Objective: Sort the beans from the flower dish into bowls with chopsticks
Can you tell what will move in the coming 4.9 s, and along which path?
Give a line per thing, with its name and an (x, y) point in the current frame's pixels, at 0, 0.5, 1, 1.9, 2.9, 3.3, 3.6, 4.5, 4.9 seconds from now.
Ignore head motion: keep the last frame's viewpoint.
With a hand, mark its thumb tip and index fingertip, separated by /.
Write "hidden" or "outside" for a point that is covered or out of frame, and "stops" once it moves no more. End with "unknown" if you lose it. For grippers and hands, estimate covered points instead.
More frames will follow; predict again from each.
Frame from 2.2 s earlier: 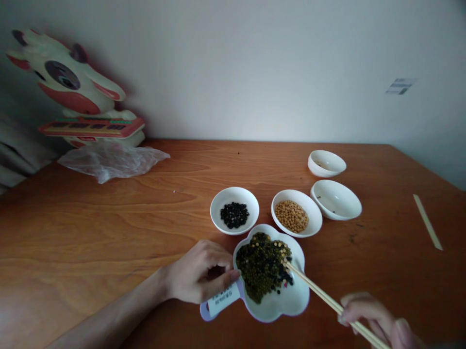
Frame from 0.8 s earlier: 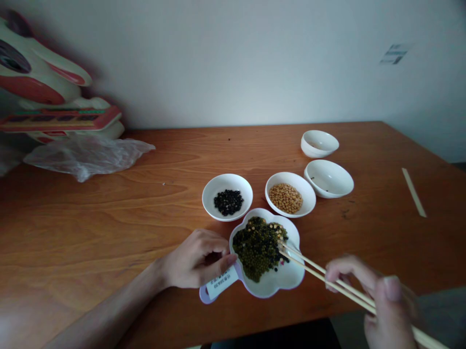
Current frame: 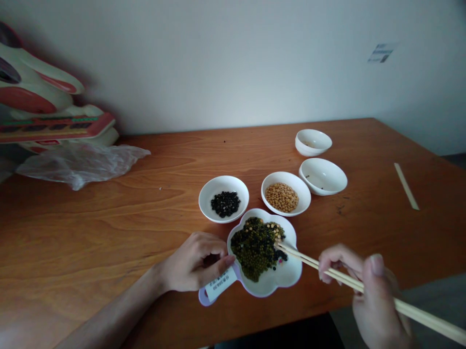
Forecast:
pair of wooden chopsticks: (351, 282) (350, 284) (354, 285) (354, 287) (349, 284) (352, 289) (349, 284) (357, 284) (366, 236)
right hand: (371, 261)/(325, 279) (365, 260)/(321, 281) (367, 259)/(324, 281) (366, 261)/(324, 285) (365, 265)/(324, 276) (365, 265)/(324, 285) (360, 260)/(323, 280) (396, 268)/(334, 281) outside/(353, 231)

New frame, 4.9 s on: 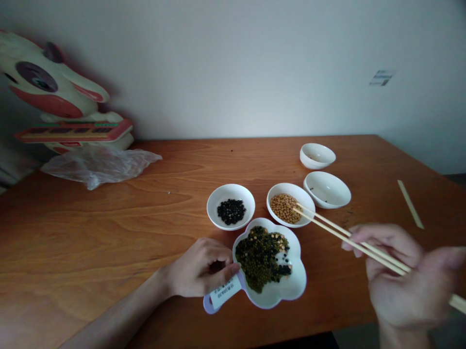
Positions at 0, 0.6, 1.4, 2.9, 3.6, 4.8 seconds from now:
pair of wooden chopsticks: (370, 251) (348, 289) (342, 285) (344, 281) (344, 277) (358, 249)
right hand: outside/(357, 246) (386, 277)/(324, 283) (367, 271)/(317, 279) (357, 257)/(315, 276) (356, 251)/(314, 274) (410, 223)/(323, 243)

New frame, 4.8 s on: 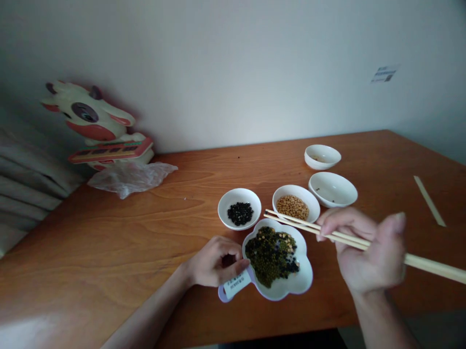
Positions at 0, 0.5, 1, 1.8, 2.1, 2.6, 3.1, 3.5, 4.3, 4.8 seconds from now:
pair of wooden chopsticks: (349, 240) (316, 183) (311, 208) (310, 206) (304, 212) (298, 207) (298, 209) stops
flower-shaped dish with purple handle: (277, 259) (283, 261) (294, 260) (288, 256) (283, 256) (276, 257) stops
left hand: (247, 265)/(233, 272) (222, 255)/(224, 274) (227, 267)/(229, 271) (243, 261)/(243, 267) (244, 262)/(245, 268) stops
right hand: (391, 215)/(320, 237) (283, 171)/(285, 203) (275, 217)/(297, 224) (273, 208)/(293, 223) (271, 218)/(289, 229) (268, 210)/(285, 228) (271, 211)/(286, 227) (268, 209)/(282, 227) stops

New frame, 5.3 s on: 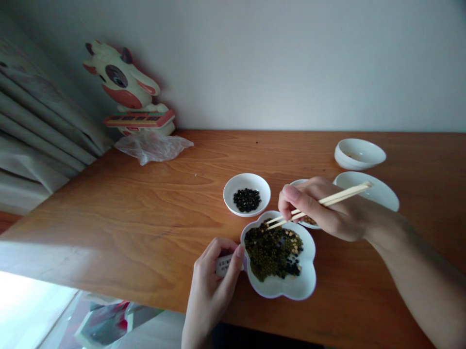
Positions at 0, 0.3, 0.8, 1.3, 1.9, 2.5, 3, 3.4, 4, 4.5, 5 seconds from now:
pair of wooden chopsticks: (317, 205) (313, 204) (311, 203) (310, 205) (324, 210) (320, 212) (313, 219) (328, 208) (319, 208) stops
right hand: (283, 195)/(293, 223) (280, 194)/(292, 222) (280, 194)/(289, 221) (278, 198)/(287, 223) (281, 204)/(300, 226) (278, 209)/(298, 228) (273, 216)/(286, 235) (286, 204)/(298, 226) (282, 202)/(292, 225) stops

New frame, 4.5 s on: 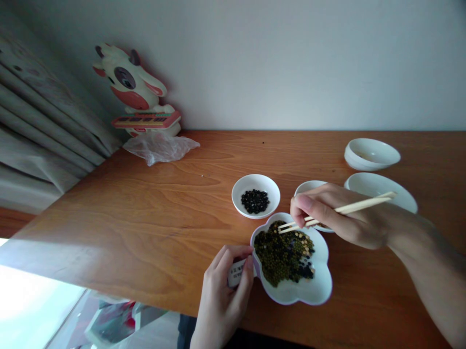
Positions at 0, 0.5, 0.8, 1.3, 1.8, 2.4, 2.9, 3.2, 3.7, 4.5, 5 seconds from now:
pair of wooden chopsticks: (335, 211) (334, 213) (334, 213) (366, 201) (394, 193) (334, 212) (330, 214) stops
right hand: (296, 205)/(307, 230) (294, 207)/(308, 232) (293, 208)/(307, 232) (320, 187)/(326, 224) (346, 172)/(337, 215) (295, 206)/(305, 227) (292, 205)/(303, 230) (294, 203)/(301, 230) (293, 204)/(303, 230) stops

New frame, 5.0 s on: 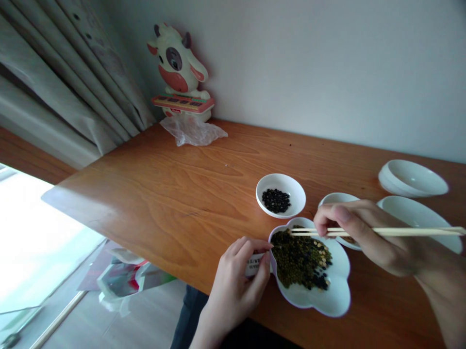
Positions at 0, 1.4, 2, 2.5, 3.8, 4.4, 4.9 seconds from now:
pair of wooden chopsticks: (373, 232) (374, 232) (378, 231) (372, 233) (372, 234) (373, 235) (448, 236)
right hand: (330, 214)/(329, 240) (326, 214)/(333, 241) (335, 216)/(340, 241) (329, 216)/(332, 242) (327, 220)/(332, 244) (326, 219)/(328, 241) (385, 208)/(369, 245)

